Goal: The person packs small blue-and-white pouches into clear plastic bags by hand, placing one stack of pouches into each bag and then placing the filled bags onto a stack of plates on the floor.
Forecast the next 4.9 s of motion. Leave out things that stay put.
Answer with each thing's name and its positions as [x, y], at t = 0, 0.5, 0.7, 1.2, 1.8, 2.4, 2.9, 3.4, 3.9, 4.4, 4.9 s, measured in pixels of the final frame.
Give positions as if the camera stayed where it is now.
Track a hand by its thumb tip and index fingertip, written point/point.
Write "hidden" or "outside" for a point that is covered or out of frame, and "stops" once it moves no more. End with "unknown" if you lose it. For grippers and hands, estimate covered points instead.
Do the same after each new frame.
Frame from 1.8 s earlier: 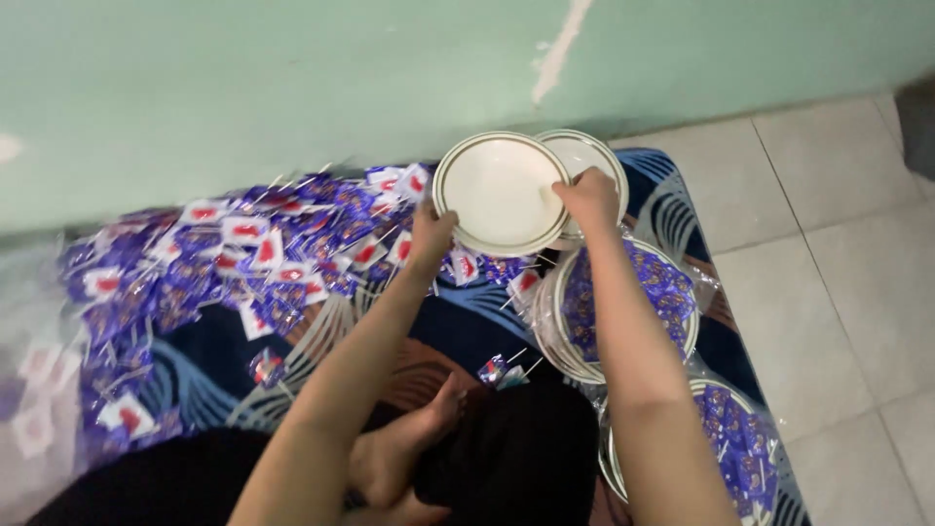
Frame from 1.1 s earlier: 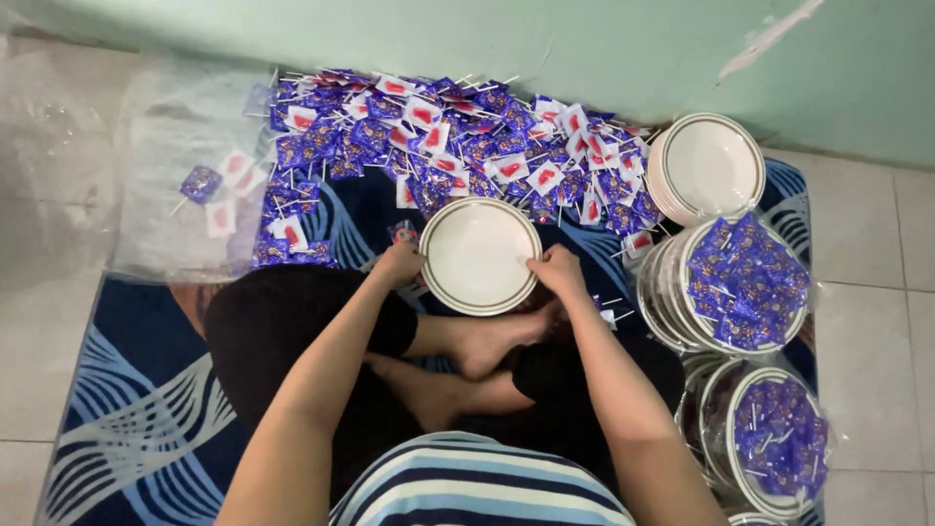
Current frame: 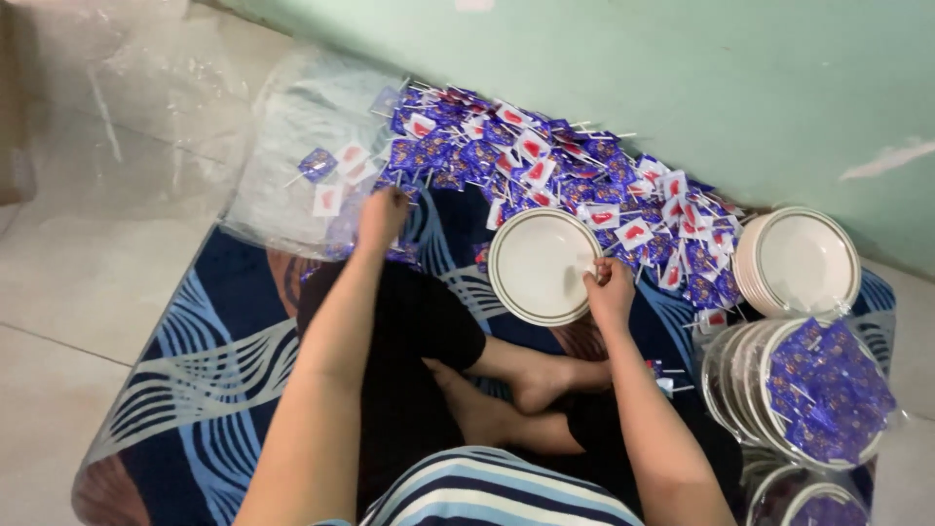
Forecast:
cream plate with striped rim: [545, 266] [548, 266] [548, 266] [548, 266] [548, 266] [548, 266] [542, 266] [555, 294] [519, 292] [521, 268] [539, 262]
clear plastic bag: hidden [313, 159] [313, 159] [314, 160] [316, 152] [467, 159] [452, 183] [464, 186] [468, 191] [467, 185] [503, 200]
left hand: [403, 198]/[403, 198] [293, 239]/[297, 217] [292, 235]/[307, 217] [273, 238]/[268, 217] [250, 204]/[236, 206] [425, 221]/[423, 216] [444, 232]/[442, 233] [453, 234]/[449, 238] [466, 248]/[464, 244] [479, 257]/[468, 247] [509, 288]/[502, 266]
right hand: [587, 274]/[598, 264] [388, 221]/[392, 216] [347, 214]/[363, 220] [366, 216]/[373, 214] [368, 198]/[371, 206] [565, 242]/[566, 242] [584, 279]/[598, 280] [612, 288]/[611, 287] [568, 269]/[571, 264] [570, 275]/[577, 264] [579, 302]/[592, 287]

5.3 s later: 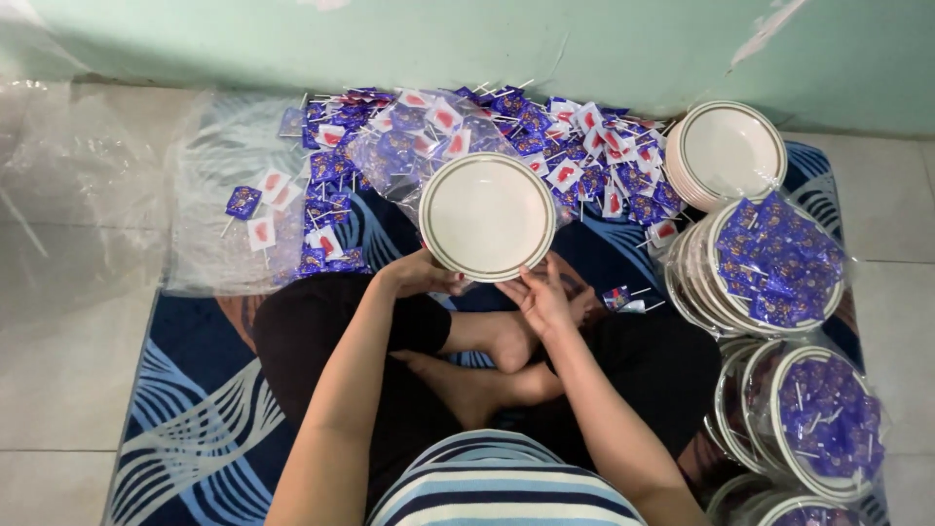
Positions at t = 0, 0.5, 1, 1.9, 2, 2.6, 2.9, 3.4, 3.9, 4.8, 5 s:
cream plate with striped rim: [486, 216] [493, 199] [512, 203] [504, 214] stops
clear plastic bag: [453, 187] [493, 204] [514, 223] [504, 245] [504, 247] [506, 233] [505, 226] [504, 226] stops
left hand: [471, 284]/[472, 267] [480, 324]/[473, 321] [468, 275]/[464, 271] [450, 274]/[444, 264] [451, 268]/[440, 257] [445, 302]/[450, 294] [447, 304]/[451, 302] [449, 258]/[447, 265] [437, 242]/[448, 252] [434, 254]/[438, 246] [440, 251]/[446, 245]
right hand: [522, 265]/[545, 244] [527, 257]/[557, 238] [535, 254]/[562, 240] [497, 314]/[495, 302] [518, 321]/[515, 315] [567, 311]/[571, 297] [557, 278]/[559, 276] [548, 260]/[557, 278] [545, 256]/[549, 256] [562, 265]/[561, 261] [560, 280]/[558, 268]

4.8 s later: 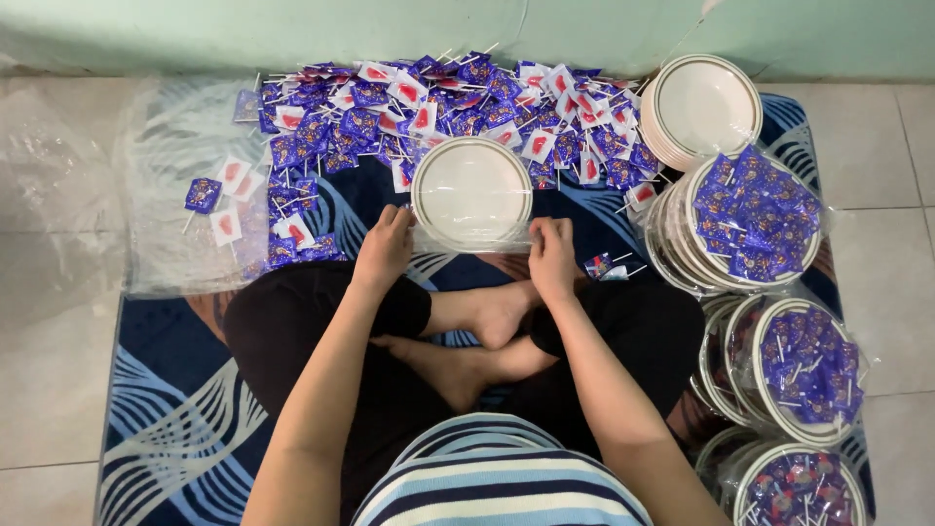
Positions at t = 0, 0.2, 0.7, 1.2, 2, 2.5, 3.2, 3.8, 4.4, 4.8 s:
cream plate with striped rim: [472, 194] [470, 194] [472, 194] [471, 196] [470, 191] [471, 193] [471, 199] [466, 195] [483, 204] [482, 212]
left hand: [404, 235]/[407, 226] [411, 231]/[415, 224] [417, 260]/[416, 247] [422, 218]/[424, 220] [413, 247]/[405, 225] [415, 249]/[421, 236] [421, 223]/[421, 227] [413, 233]/[404, 218] [442, 249]/[439, 237] [427, 233]/[429, 239]
right hand: [536, 237]/[535, 233] [536, 252]/[533, 240] [527, 225]/[526, 230] [512, 231]/[517, 233] [534, 240]/[539, 223] [529, 232]/[528, 233] [516, 217]/[521, 225] [527, 238]/[534, 220] [548, 210]/[544, 209] [541, 227]/[545, 234]

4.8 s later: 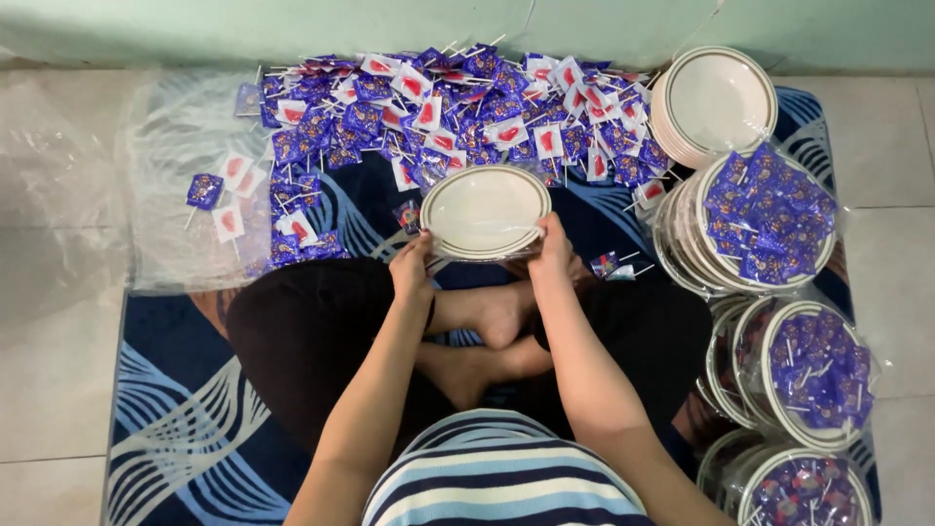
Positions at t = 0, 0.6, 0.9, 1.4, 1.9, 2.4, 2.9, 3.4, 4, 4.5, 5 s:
cream plate with striped rim: [485, 212] [473, 215] [471, 214] [475, 241] [469, 210] stops
clear plastic bag: [485, 207] [473, 210] [471, 210] [475, 235] [469, 206] stops
blue-and-white lollipop pouch: hidden hidden hidden hidden hidden hidden hidden [493, 259] [472, 204] [455, 191] [455, 191]
blue-and-white lollipop pouch: hidden hidden hidden hidden hidden hidden hidden [357, 194] [368, 204] [388, 199] [443, 199]
blue-and-white lollipop pouch: hidden hidden hidden hidden hidden hidden hidden [350, 196] [355, 202] [366, 189] [421, 188]
left hand: [429, 233]/[431, 239] [418, 226]/[413, 229] [414, 215]/[407, 209] [413, 233]/[412, 225] [406, 207]/[407, 201] [397, 164]/[407, 140] [379, 174]/[373, 169] [347, 220]/[347, 220] [357, 228]/[354, 221] [363, 224]/[359, 219] [427, 227]/[425, 219]
right hand: [544, 229]/[549, 235] [504, 253]/[510, 239] [510, 233]/[523, 221] [535, 229]/[539, 218] [526, 188]/[528, 183] [555, 151]/[571, 135] [572, 154]/[575, 153] [522, 266]/[520, 269] [467, 250]/[460, 234] [459, 251]/[457, 246] [439, 219]/[442, 217]

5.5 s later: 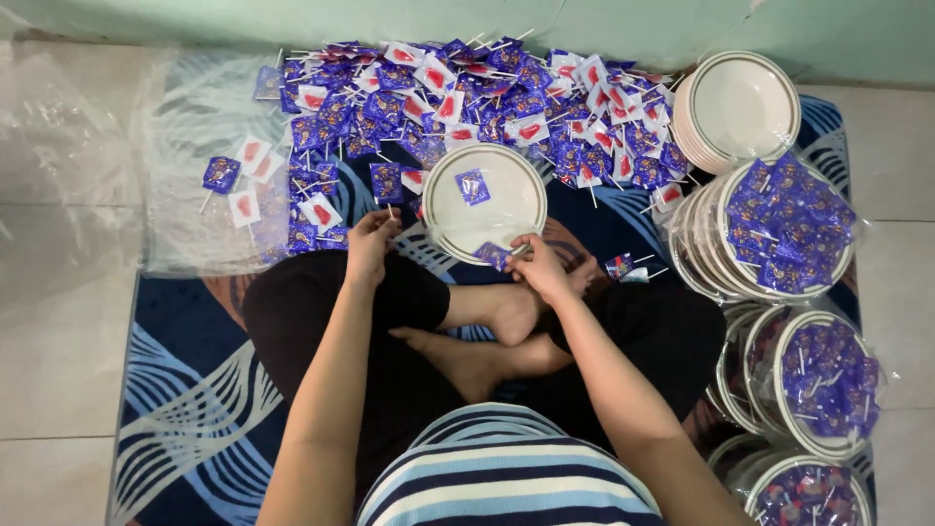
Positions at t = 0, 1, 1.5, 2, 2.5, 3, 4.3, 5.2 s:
blue-and-white lollipop pouch: [492, 256] [459, 201] [466, 200] stops
blue-and-white lollipop pouch: [386, 183] [413, 189] [484, 240] [505, 211] [504, 191] [496, 180] stops
blue-and-white lollipop pouch: hidden hidden hidden hidden hidden hidden [594, 199] [554, 204]
blue-and-white lollipop pouch: hidden hidden hidden hidden hidden hidden [419, 132] [371, 186]
left hand: [397, 220]/[396, 211] [411, 223]/[412, 218] [458, 266]/[461, 258] [500, 237]/[493, 239] [526, 258]/[515, 233] [520, 255]/[506, 235] [430, 146]/[425, 147] [372, 193]/[362, 184]
right hand: [505, 259]/[511, 246] [460, 252]/[469, 233] [555, 243]/[550, 241] [605, 239]/[596, 239] [583, 239]/[577, 239] [590, 215]/[587, 210] [598, 223]/[602, 221] [568, 232]/[570, 225]

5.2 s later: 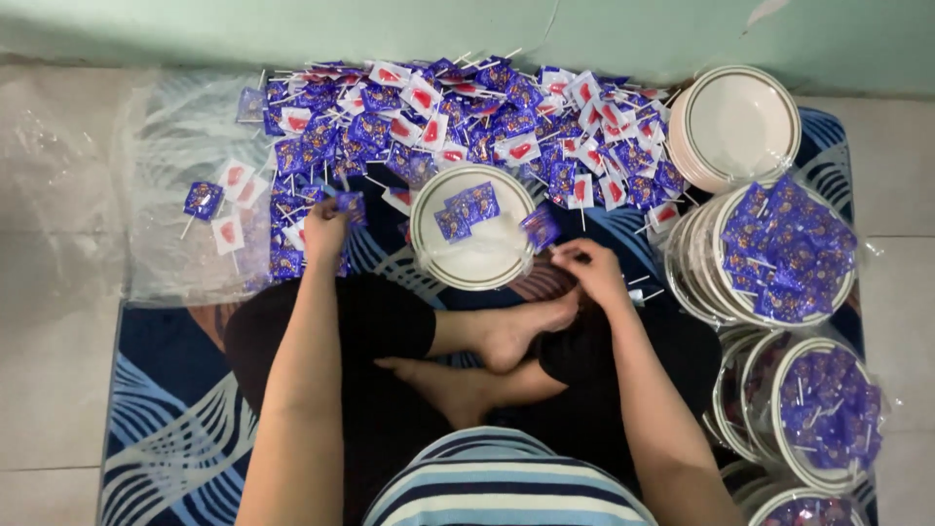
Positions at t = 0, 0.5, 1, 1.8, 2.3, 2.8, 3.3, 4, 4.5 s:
blue-and-white lollipop pouch: [539, 226] [469, 256] [446, 228] [442, 225] [442, 225] [442, 225] [442, 225] hidden hidden
blue-and-white lollipop pouch: [351, 209] [334, 233] [358, 229] [419, 272] [479, 258] [461, 218] stops
lollipop pouch showing red candy: [399, 199] [399, 199] [399, 199] [399, 199] [399, 199] [399, 199] [396, 210] [436, 224] [452, 243]
left hand: [352, 216]/[342, 206] [326, 231]/[321, 222] [352, 235]/[340, 228] [406, 266]/[404, 254] [368, 226]/[368, 208] [371, 228]/[379, 203] [388, 217]/[387, 205] [434, 238]/[425, 231] [444, 254]/[436, 226]
right hand: [552, 257]/[555, 250] [479, 285]/[481, 282] [452, 272]/[469, 275] [451, 291]/[453, 284] [489, 288]/[493, 284] [474, 243]/[477, 247] [488, 266]/[491, 278] [454, 268]/[462, 252] [470, 275]/[475, 274]

